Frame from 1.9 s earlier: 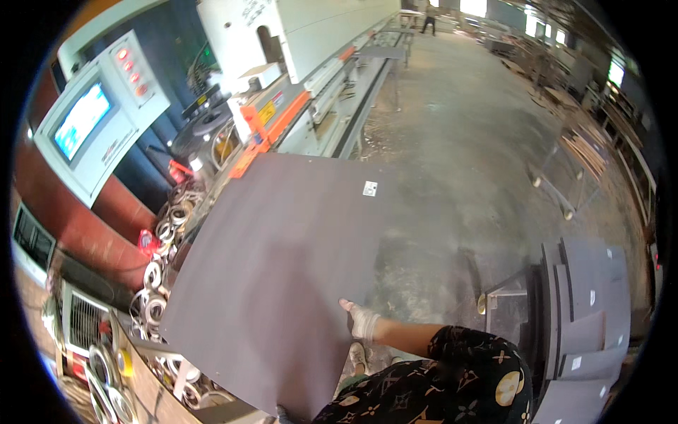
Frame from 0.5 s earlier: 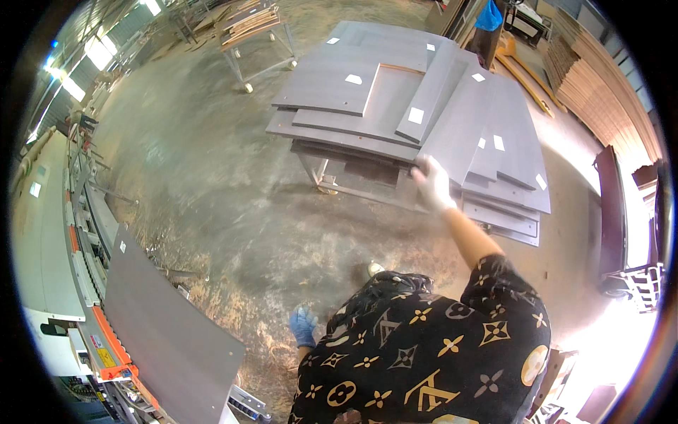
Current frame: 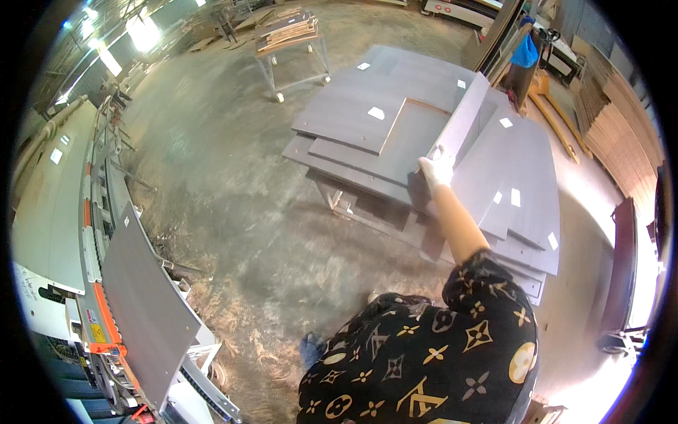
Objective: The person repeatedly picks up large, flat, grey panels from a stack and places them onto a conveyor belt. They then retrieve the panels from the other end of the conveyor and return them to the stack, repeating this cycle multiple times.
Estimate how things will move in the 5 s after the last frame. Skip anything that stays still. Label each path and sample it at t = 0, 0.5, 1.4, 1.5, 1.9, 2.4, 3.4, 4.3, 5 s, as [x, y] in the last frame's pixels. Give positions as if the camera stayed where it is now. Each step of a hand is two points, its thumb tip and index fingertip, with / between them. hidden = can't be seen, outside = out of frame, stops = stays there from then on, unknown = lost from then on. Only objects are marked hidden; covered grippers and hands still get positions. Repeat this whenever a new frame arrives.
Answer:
narrow grey strip panel: [460, 120] [413, 212] [197, 409] [189, 423] outside outside outside [158, 415] [158, 415]
left hand: [310, 333]/[310, 332] [382, 297]/[375, 274] outside outside outside outside outside outside [192, 415]/[182, 423]
right hand: [423, 163]/[441, 148] [416, 239]/[391, 242] [206, 394]/[207, 396] [199, 409]/[202, 411] outside outside outside [189, 422]/[181, 415] [441, 234]/[458, 242]

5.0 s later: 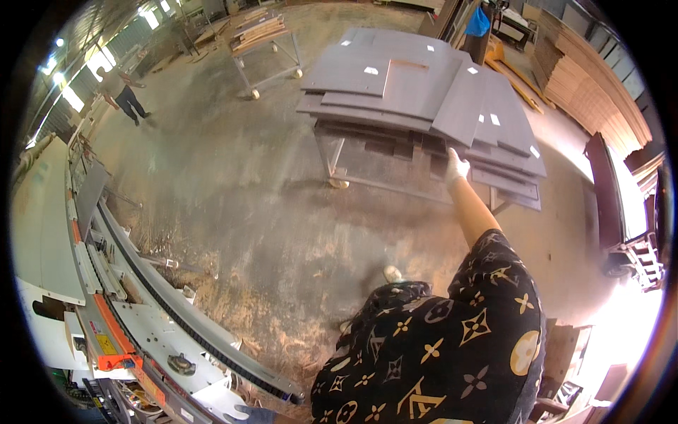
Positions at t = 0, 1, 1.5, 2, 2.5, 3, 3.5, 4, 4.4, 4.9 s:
medium-width grey panel: [463, 103] [364, 205] [248, 370] outside outside outside outside outside [189, 410] [172, 396]
left hand: [236, 405]/[224, 421] [317, 300]/[302, 299] outside outside outside outside outside outside outside [241, 419]/outside
right hand: [449, 149]/[463, 159] [383, 218]/[373, 213] [263, 358]/[261, 362] [267, 419]/[267, 413] outside/[236, 415] outside/[230, 422] outside/[229, 423] outside/[225, 417] [204, 406]/[198, 395] [324, 188]/[327, 169]

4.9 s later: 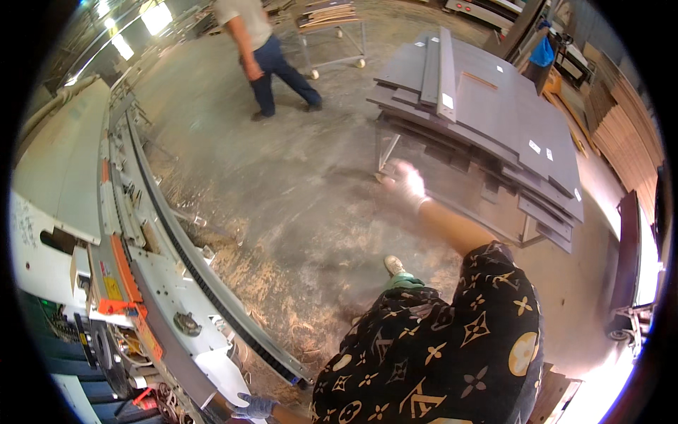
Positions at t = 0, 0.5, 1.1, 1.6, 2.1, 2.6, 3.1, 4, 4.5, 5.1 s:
long narrow grey strip panel: [446, 72] [451, 68] [439, 130] [346, 200] [258, 414] outside outside outside hidden outside
left hand: [237, 393]/[226, 402] [277, 284]/[253, 290] [333, 248]/[326, 245] [289, 420]/[283, 408] outside outside outside outside outside outside
right hand: [385, 182]/[391, 164] [445, 116]/[446, 117] [428, 151]/[418, 153] [358, 180]/[339, 190] [257, 399]/[259, 401] [237, 418]/[224, 402] [240, 416]/[219, 403] outside/[271, 422] outside outside

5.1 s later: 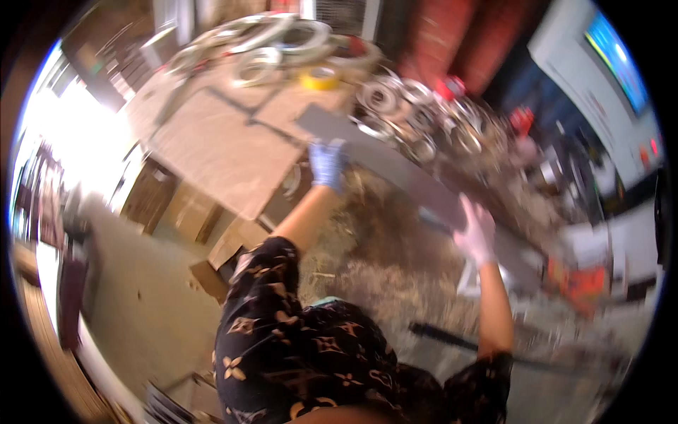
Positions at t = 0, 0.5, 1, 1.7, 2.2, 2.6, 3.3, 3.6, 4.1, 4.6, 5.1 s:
long narrow grey strip panel: [418, 189] [445, 206] [440, 197] [453, 207] [475, 219] [501, 245] hidden hidden hidden hidden hidden
left hand: [338, 142]/[332, 140] [316, 151]/[310, 145] [328, 158]/[324, 150] [324, 147]/[325, 147] [381, 182]/[379, 157] [428, 225]/[433, 197] [407, 411]/[411, 410] [398, 415]/[403, 413] outside [411, 379]/[424, 373] [425, 372]/[445, 371]
right hand: [460, 230]/[464, 195] [462, 229]/[473, 221] [477, 235]/[489, 226] [469, 232]/[485, 225] [501, 244]/[518, 243] [473, 308]/[484, 302] outside outside outside outside outside

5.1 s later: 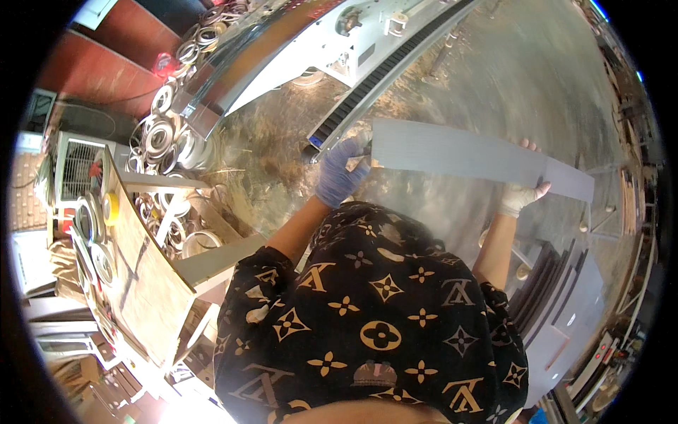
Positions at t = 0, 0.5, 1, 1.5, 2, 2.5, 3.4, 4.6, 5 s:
narrow grey drilled strip panel: [482, 159] [481, 155] [494, 164] [436, 71] [291, 106] [239, 86] [247, 56] hidden hidden
left hand: [364, 158]/[365, 134] [379, 170]/[371, 141] [389, 181]/[387, 154] [423, 130]/[419, 103] [247, 135]/[256, 129] [216, 116]/[226, 109] [201, 145]/[186, 136] [385, 106]/[379, 89] [449, 179]/[448, 160]
right hand: [551, 186]/[541, 152] [549, 178]/[535, 148] [551, 171]/[539, 151] [473, 155]/[471, 119] [414, 137]/[414, 119] [407, 168]/[405, 156] [245, 81]/[260, 53] [511, 310]/[515, 312] [548, 314]/[553, 313]

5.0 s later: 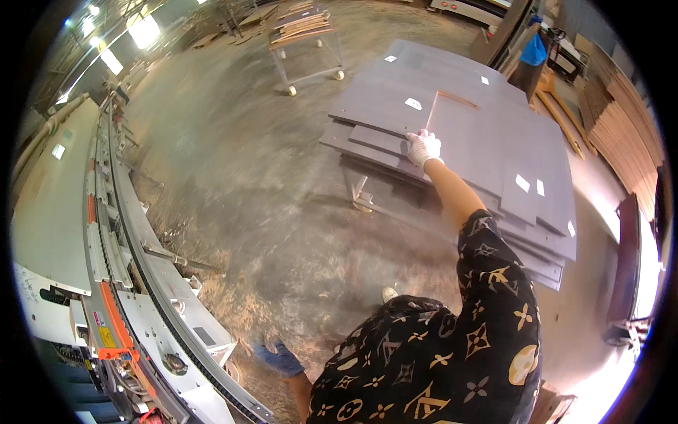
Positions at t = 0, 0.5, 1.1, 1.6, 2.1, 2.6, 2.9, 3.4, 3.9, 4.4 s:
notched grey panel: [421, 87] [431, 109] [435, 172] [425, 184] [347, 223] [241, 353] [221, 385] [224, 415] outside [192, 416]
left hand: [274, 338]/[260, 336] [321, 300]/[311, 291] [397, 261]/[390, 250] [351, 287]/[346, 276] [327, 316]/[321, 313] [330, 349]/[326, 348] [311, 378]/[302, 374] [274, 422]/[272, 418] outside outside/[244, 423]
right hand: [412, 149]/[411, 140] [436, 166]/[437, 167] [488, 227]/[487, 224] [442, 198]/[438, 206] [388, 242]/[397, 244] [289, 315]/[303, 285] [204, 320]/[214, 300] [202, 361]/[207, 344] [201, 347]/[190, 333] [262, 350]/[265, 355]

